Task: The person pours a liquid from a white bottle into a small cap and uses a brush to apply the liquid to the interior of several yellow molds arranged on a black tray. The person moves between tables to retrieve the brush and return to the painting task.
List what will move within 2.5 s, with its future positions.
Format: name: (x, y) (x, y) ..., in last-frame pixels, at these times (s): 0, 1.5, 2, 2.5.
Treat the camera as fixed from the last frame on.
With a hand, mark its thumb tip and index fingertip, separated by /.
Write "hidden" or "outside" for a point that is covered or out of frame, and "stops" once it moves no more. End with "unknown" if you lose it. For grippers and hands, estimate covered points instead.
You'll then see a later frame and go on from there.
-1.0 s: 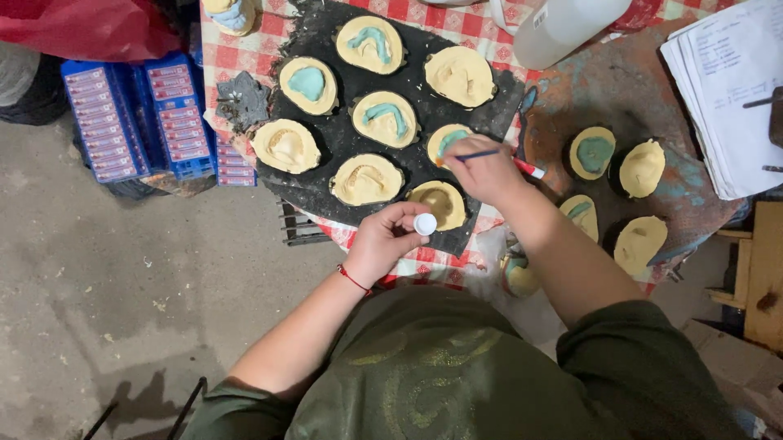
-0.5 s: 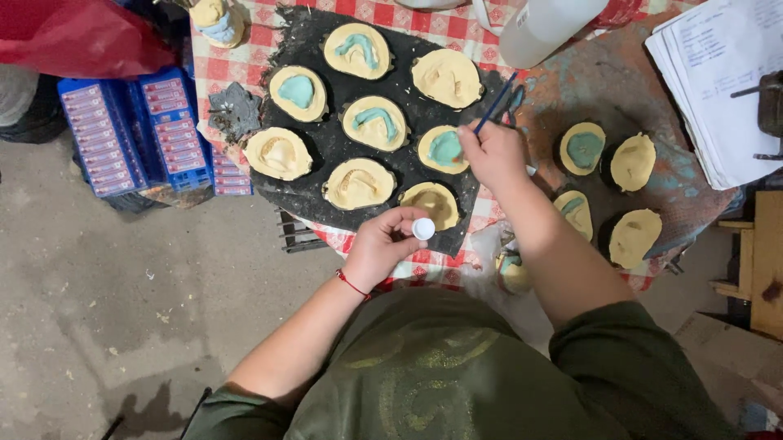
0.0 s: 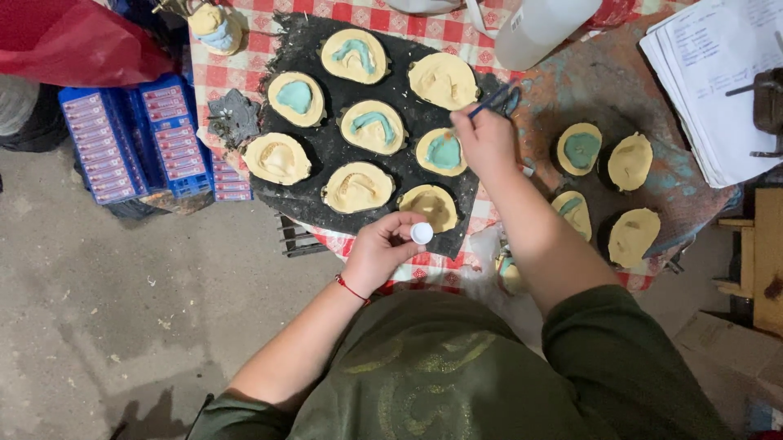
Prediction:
blue-handled paintbrush: (482, 106) (499, 151) (510, 128) (480, 114)
right hand: (453, 114)/(456, 123) (468, 159)/(466, 169) (484, 128)/(479, 138) (456, 122)/(459, 129)

